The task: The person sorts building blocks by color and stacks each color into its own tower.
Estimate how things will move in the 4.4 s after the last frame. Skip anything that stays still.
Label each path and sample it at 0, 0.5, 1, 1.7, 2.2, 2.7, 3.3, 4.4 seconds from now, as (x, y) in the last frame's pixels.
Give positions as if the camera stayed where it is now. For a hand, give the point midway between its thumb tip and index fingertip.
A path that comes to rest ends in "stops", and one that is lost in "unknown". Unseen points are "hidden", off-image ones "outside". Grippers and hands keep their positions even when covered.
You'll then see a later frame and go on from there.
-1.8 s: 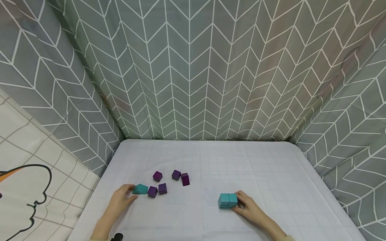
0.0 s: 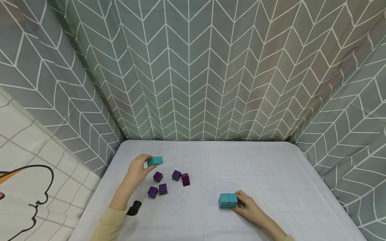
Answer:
teal triangular block: (156, 161) (203, 168) (228, 185) (229, 195) stops
left hand: (152, 164) (199, 169) (227, 189) (229, 197) (229, 198) (230, 198) (217, 165) (175, 178)
right hand: (230, 206) (229, 206) (229, 205) (229, 205) (230, 205) (232, 206) (252, 161) (174, 179)

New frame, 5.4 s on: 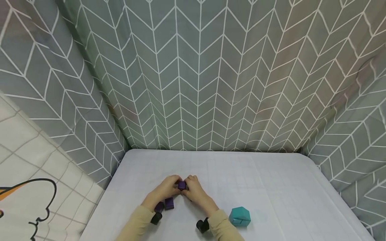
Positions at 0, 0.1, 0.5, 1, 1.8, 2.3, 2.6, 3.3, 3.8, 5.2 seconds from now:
purple cube: (182, 185) (180, 182) (175, 174) (183, 196) (199, 221) stops
left hand: (180, 188) (179, 186) (173, 178) (182, 199) (197, 224) (197, 224) (197, 224) (196, 220) (175, 183) (162, 189)
right hand: (180, 190) (179, 187) (174, 178) (182, 201) (197, 226) stops

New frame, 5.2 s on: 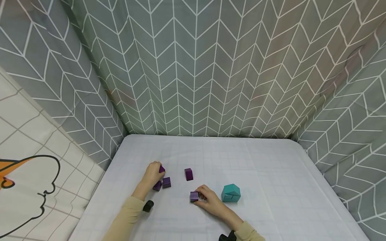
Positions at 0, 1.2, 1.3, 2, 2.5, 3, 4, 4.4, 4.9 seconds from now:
magenta-purple cube: (161, 170) (161, 170) (159, 168) (163, 161) (178, 185) (185, 193) (187, 196) stops
left hand: (160, 171) (160, 172) (159, 170) (165, 162) (180, 188) (187, 197) (189, 200) (189, 200) (196, 195)

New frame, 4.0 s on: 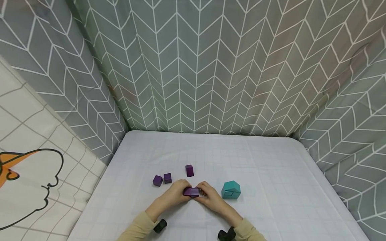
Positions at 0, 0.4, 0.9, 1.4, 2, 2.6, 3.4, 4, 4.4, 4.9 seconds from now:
purple cube: (168, 178) (168, 178) (168, 178) (168, 178) (168, 178) (167, 177) (167, 178) (167, 178) (168, 178) (163, 163)
left hand: (190, 196) (190, 196) (196, 191) (183, 169) (169, 175) (168, 181) (168, 181) (168, 181) (169, 182) (164, 166)

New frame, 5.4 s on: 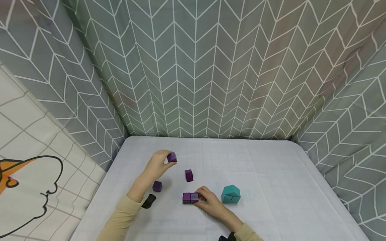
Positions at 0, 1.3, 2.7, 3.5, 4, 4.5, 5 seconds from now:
purple cube: (172, 157) (195, 192) stops
left hand: (172, 160) (196, 196) (196, 198) (195, 191) (188, 168) (168, 168) (160, 184)

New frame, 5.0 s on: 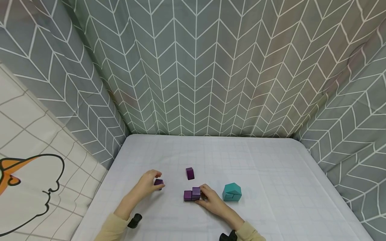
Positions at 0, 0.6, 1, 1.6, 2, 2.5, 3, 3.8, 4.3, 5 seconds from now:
purple cube: (159, 183) (158, 184) (159, 186) (159, 187) (159, 187) (159, 187) (159, 188) (161, 180) (175, 178) (186, 190)
left hand: (161, 182) (158, 185) (158, 188) (160, 191) (160, 191) (160, 191) (160, 191) (161, 184) (175, 182) (187, 195)

